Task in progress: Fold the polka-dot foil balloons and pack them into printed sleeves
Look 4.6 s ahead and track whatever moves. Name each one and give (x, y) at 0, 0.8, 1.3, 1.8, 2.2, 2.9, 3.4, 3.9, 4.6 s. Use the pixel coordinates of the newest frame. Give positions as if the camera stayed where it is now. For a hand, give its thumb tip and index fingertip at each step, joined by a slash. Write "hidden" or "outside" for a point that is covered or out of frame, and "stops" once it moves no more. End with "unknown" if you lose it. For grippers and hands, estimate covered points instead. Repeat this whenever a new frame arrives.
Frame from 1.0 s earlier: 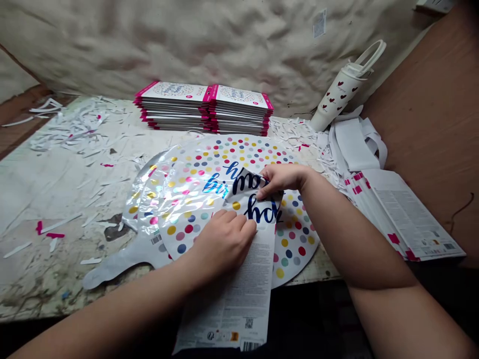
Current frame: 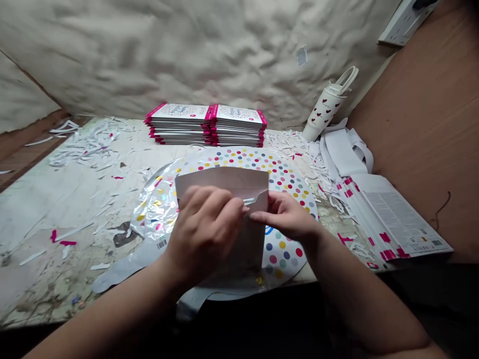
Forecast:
white and pink printed sleeve: (228, 224) (255, 255) (256, 260) (259, 257) (254, 217) (239, 227) (235, 213) (229, 212) (237, 207)
left hand: (236, 215)/(235, 209) (230, 226)/(235, 223) (241, 238)/(239, 264) (242, 237)/(240, 264) (244, 245)/(240, 229) (231, 275)/(238, 268) (210, 238)/(199, 231) (224, 237)/(225, 241) (228, 246)/(235, 249)
right hand: (261, 212)/(250, 194) (270, 188)/(263, 197) (246, 230)/(242, 233) (274, 215)/(266, 214) (272, 242)/(257, 215) (258, 272)/(253, 267) (256, 253)/(238, 238) (248, 246)/(237, 235) (233, 247)/(224, 243)

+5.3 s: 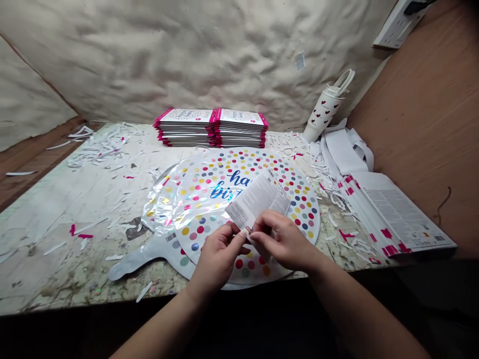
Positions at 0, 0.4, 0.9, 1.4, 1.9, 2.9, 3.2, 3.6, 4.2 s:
white and pink printed sleeve: (259, 203) (280, 217) (186, 111) (182, 113) stops
polka-dot foil balloon: (243, 201) (243, 201) (243, 201) (246, 202) (242, 201) (240, 203) (241, 204) (242, 203) (239, 185)
left hand: (249, 231)/(250, 234) (248, 234)/(251, 209) (171, 114)/(177, 114) (237, 190)/(240, 190) (238, 257)/(232, 263) (194, 245)/(209, 238) (187, 250)/(205, 243) (179, 227)/(191, 225) (224, 224)/(223, 203)
right hand: (261, 237)/(265, 240) (295, 218)/(293, 205) (292, 191)/(291, 181) (275, 263)/(262, 251) (264, 272)/(270, 268) (273, 266)/(254, 238) (317, 244)/(298, 234) (312, 217)/(303, 215) (298, 189)/(300, 190)

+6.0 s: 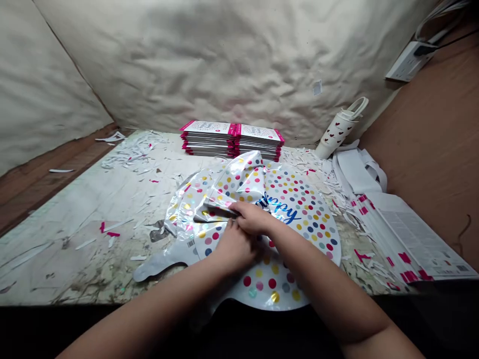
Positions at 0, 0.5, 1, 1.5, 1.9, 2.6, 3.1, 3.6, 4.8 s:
polka-dot foil balloon: (238, 189) (233, 188) (329, 141) (379, 135) (267, 217) (272, 206) (265, 201) (253, 191) (245, 223)
polka-dot foil balloon: (269, 229) (269, 229) (258, 216) (257, 209) (264, 205) stops
right hand: (238, 219)/(225, 207) (219, 219)/(220, 209) (339, 165)/(341, 167) (412, 171)/(416, 161) (280, 245)/(264, 239) (316, 200)/(311, 200) (330, 198)/(333, 200) (233, 211)/(227, 199) (260, 249)/(249, 246)

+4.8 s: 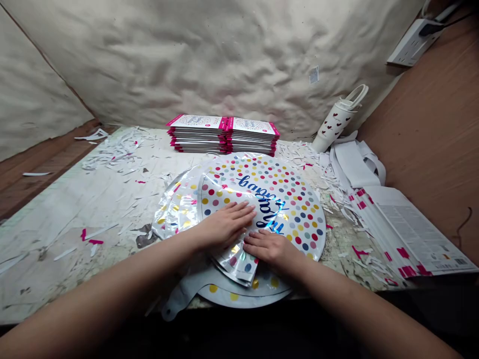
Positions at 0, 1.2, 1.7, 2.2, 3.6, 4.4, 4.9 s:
polka-dot foil balloon: (238, 224) (238, 238) (239, 239) (241, 237) (270, 274) (261, 230) (262, 220)
white and pink printed sleeve: (419, 231) (419, 231) (419, 231) (419, 231) (419, 231) (419, 231) (434, 229)
left hand: (244, 231)/(255, 217) (276, 227)/(274, 204) (277, 226)/(276, 204) (243, 229)/(251, 214) (250, 276)/(271, 260) (246, 229)/(241, 231) (255, 220)/(252, 215)
right hand: (254, 252)/(242, 249) (285, 256)/(274, 259) (291, 250)/(278, 254) (277, 221)/(278, 222) (288, 270)/(272, 261) (255, 231)/(259, 210) (373, 211)/(390, 204)

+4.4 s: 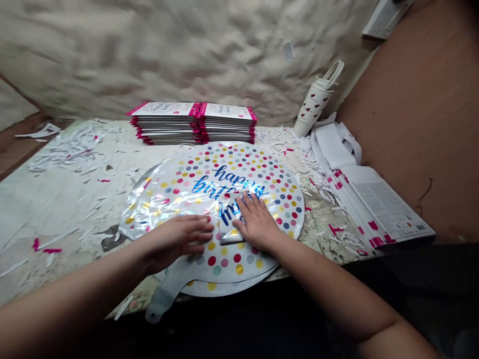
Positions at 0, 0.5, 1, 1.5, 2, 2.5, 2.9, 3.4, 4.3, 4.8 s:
polka-dot foil balloon: (238, 219) (235, 210) (250, 250) (277, 193) (279, 183) (251, 193) (246, 194) (241, 204) hidden hidden
white and pink printed sleeve: (388, 205) (393, 202) (339, 213) (274, 227) (241, 263) (236, 277) (236, 275) (235, 274) (232, 243) (245, 190)
left hand: (217, 221)/(215, 223) (226, 211)/(224, 206) (230, 235)/(239, 219) (249, 220)/(253, 206) (242, 267)/(244, 271) (248, 237)/(234, 228) (253, 232)/(237, 236) (258, 232)/(253, 234) (245, 226)/(257, 215) (234, 219)/(207, 176)
right hand: (231, 222)/(236, 200) (345, 191)/(360, 182) unknown

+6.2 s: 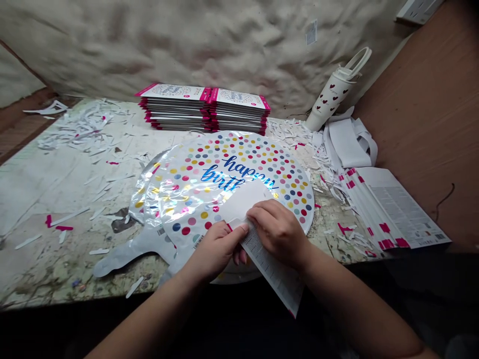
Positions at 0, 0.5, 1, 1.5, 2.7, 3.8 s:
white and pink printed sleeve: (263, 244) (259, 205) (238, 207) (236, 199) (242, 200) (174, 72)
left hand: (252, 227)/(249, 259) (249, 232)/(250, 234) (219, 256)/(234, 243) (237, 230)/(231, 229) (230, 227)/(233, 237) (153, 100)/(158, 82)
right hand: (258, 216)/(249, 215) (276, 244)/(271, 210) (262, 252)/(251, 240) (255, 228)/(251, 218) (240, 236)/(229, 225) (294, 177)/(293, 164)

